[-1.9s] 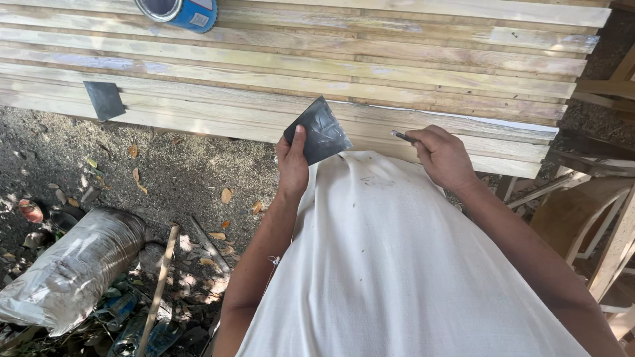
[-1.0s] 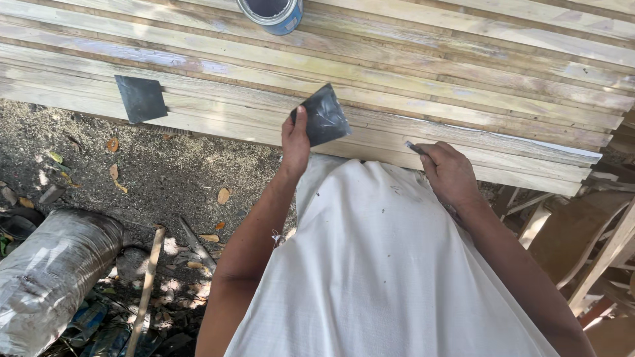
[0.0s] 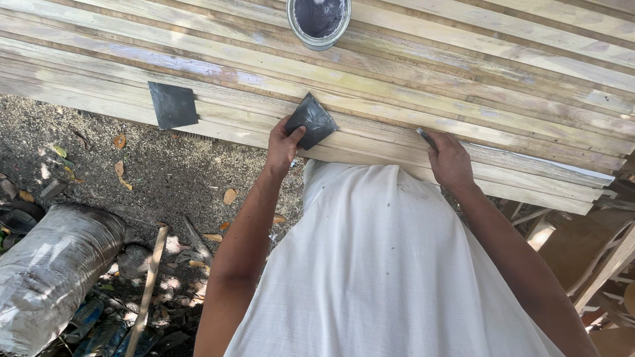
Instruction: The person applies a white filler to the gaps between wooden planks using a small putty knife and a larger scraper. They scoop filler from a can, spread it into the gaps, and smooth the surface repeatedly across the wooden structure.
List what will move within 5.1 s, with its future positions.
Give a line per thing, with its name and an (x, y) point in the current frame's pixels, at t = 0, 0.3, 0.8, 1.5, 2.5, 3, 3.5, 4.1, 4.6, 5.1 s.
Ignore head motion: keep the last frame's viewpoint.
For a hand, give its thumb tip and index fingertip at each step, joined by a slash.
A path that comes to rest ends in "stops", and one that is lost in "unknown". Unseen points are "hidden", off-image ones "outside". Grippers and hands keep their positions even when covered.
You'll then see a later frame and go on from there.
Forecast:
dark square metal scraper: (312, 121) (313, 124) (321, 126) (353, 149) (338, 143) (334, 135) (344, 139) (347, 143) (329, 118) (312, 119)
small narrow putty knife: (427, 137) (423, 135) (427, 139) (395, 146) (340, 138) (331, 140) (334, 140) (344, 146) (378, 145) (339, 123)
left hand: (304, 127)/(305, 119) (303, 130)/(306, 124) (312, 136)/(313, 128) (348, 169)/(344, 150) (318, 166)/(314, 140) (314, 157)/(311, 135) (325, 160)/(322, 138) (330, 164)/(327, 142) (316, 132)/(312, 111) (204, 95)/(189, 83)
right hand: (430, 150)/(430, 134) (429, 149)/(426, 131) (430, 153)/(428, 137) (405, 154)/(398, 143) (352, 150)/(347, 136) (344, 153)/(340, 139) (347, 152)/(344, 139) (353, 156)/(351, 143) (381, 155)/(379, 141) (346, 132)/(339, 120)

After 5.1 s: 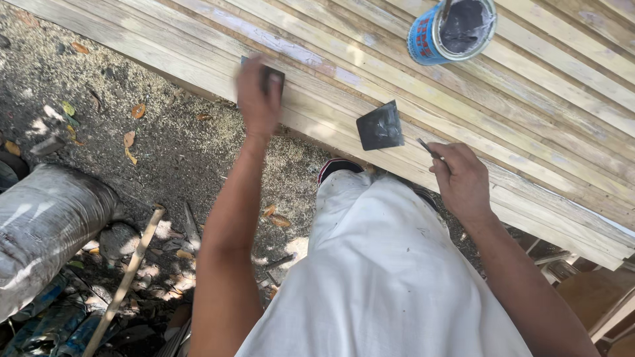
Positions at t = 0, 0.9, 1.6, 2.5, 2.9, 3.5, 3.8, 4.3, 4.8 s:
small narrow putty knife: (430, 150) (324, 55) (324, 55) (326, 57) (336, 39) (335, 34) (336, 36) (344, 21) (351, 19)
left hand: (273, 77)/(260, 59) (185, 37)/(150, 34) (193, 42)/(157, 39) stops
right hand: (434, 161)/(430, 147) (342, 72)/(327, 60) (339, 72)/(327, 60) (335, 72)/(330, 63) (350, 58)/(338, 45) (350, 50)/(338, 40) (352, 51)/(340, 41) (363, 43)/(348, 31) (370, 38)/(356, 27)

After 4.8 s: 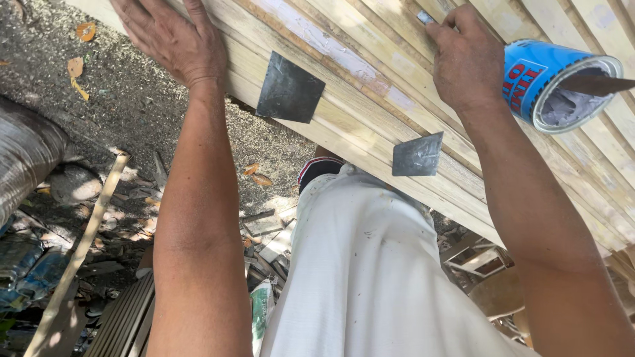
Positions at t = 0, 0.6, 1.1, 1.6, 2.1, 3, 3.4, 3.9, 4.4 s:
small narrow putty knife: (426, 19) (428, 29) (479, 208) (579, 220) (561, 252) (544, 282) (536, 288) (509, 267) (488, 277)
left hand: (189, 1)/outside (187, 1)/outside outside (259, 114)/(205, 114) (363, 236)/(358, 232) (375, 214)/(361, 206) (370, 215)/(357, 204) (369, 223)/(359, 210) (372, 189)/(369, 166)
right hand: (442, 51)/(429, 32) (444, 66)/(433, 42) (485, 227)/(482, 212) (573, 222)/(581, 205) (583, 195)/(593, 181) (543, 287)/(548, 280) (541, 301)/(537, 288) (503, 276)/(500, 270) (485, 279)/(482, 277)

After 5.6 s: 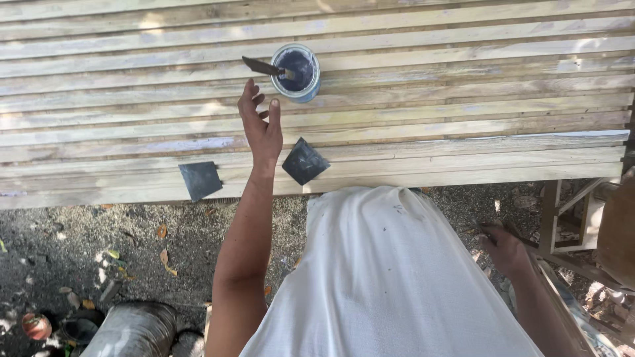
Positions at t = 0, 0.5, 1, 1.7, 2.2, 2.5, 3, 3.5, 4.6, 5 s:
dark square metal scraper: (305, 162) (305, 162) (318, 160) (306, 172) (305, 166) (304, 165) (309, 155) (322, 156) (370, 174) (388, 179)
small narrow putty knife: (484, 231) (464, 191) (443, 150) (405, 151) (407, 151) (409, 158) (427, 152) (423, 157) (522, 160) (544, 164)
left hand: (277, 101)/(251, 80) (328, 184)/(301, 152) (322, 180)/(299, 156) (294, 176)/(297, 172) (288, 158)/(299, 155) (297, 155)/(301, 153) (288, 145)/(293, 142) (308, 133)/(308, 134) (352, 182)/(349, 174) (368, 184)/(367, 179)
right hand: (481, 236)/(482, 225) (479, 220)/(482, 219) (440, 157)/(441, 147) (416, 155)/(406, 146) (415, 156)/(410, 146) (416, 163)/(412, 154) (432, 163)/(429, 152) (428, 165)/(428, 157) (523, 169)/(523, 160) (536, 170)/(536, 167)

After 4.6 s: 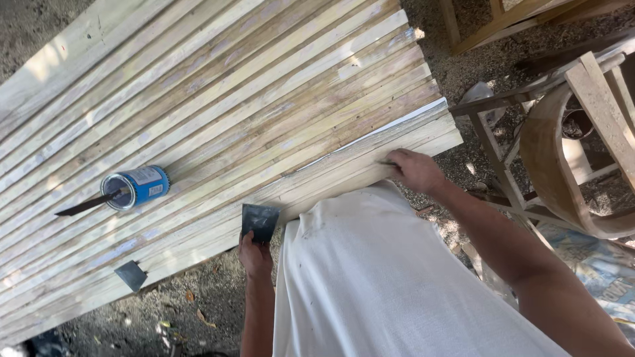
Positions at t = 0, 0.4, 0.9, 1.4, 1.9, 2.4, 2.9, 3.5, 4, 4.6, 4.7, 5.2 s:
dark square metal scraper: (259, 222) (281, 218) (285, 218) (285, 219) (286, 219) (287, 216) (285, 215) (285, 206) (285, 205) (288, 203) (285, 202) (273, 186)
small narrow putty knife: (388, 163) (418, 155) (419, 163) (420, 165) (421, 164) (422, 162) (422, 162) (422, 150) (430, 142) (429, 138) (418, 141) (300, 172)
left hand: (250, 232)/(249, 224) (271, 225)/(271, 220) (272, 224)/(273, 219) (272, 225)/(272, 222) (274, 225)/(274, 222) (273, 222)/(273, 220) (271, 221)/(270, 220) (271, 213)/(271, 210) (265, 211)/(271, 209) (271, 207)/(276, 203) (272, 206)/(275, 200) (260, 200)/(260, 191)
right hand: (390, 172)/(391, 162) (410, 164)/(413, 160) (412, 167)/(415, 163) (413, 169)/(415, 165) (414, 169)/(416, 166) (414, 167)/(416, 163) (413, 165)/(415, 162) (416, 156)/(417, 153) (418, 152)/(420, 151) (417, 148)/(422, 149) (407, 151)/(412, 151) (299, 188)/(298, 182)

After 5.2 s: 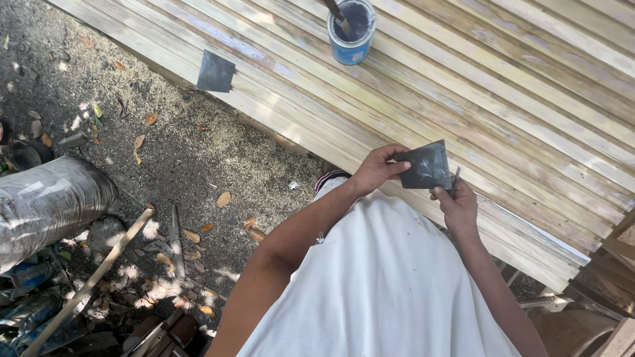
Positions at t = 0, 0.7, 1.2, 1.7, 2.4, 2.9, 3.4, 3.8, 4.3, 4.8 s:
dark square metal scraper: (425, 166) (433, 159) (429, 150) (415, 145) (457, 194) (452, 204) (451, 208) (449, 209) (450, 209) (461, 178)
dark square metal scraper: (215, 72) (218, 64) (234, 78) (404, 126) (457, 185) (446, 198) (445, 202) (443, 204) (443, 204) (453, 168)
small narrow putty knife: (455, 181) (469, 166) (464, 157) (450, 138) (489, 196) (476, 204) hidden hidden hidden (497, 176)
blue filler can with stick: (351, 31) (351, 31) (351, 31) (351, 31) (379, 27) (383, 28) (380, 36) (377, 40) (374, 38) (377, 21)
left hand: (408, 164)/(411, 157) (216, 78)/(186, 71) (229, 92)/(226, 90) (384, 140)/(393, 131) (381, 66)/(357, 5) (388, 64)/(370, 13) (383, 73)/(364, 23) (379, 74)/(359, 28) (376, 77)/(355, 28) (390, 101)/(383, 77)
right hand: (438, 189)/(439, 184) (460, 167)/(457, 168) (449, 158)/(453, 153) (432, 141)/(434, 132) (470, 190)/(471, 181) (467, 203)/(470, 198) (468, 200)/(469, 201) (467, 203)/(466, 203) (467, 203)/(468, 204) (477, 175)/(479, 173)

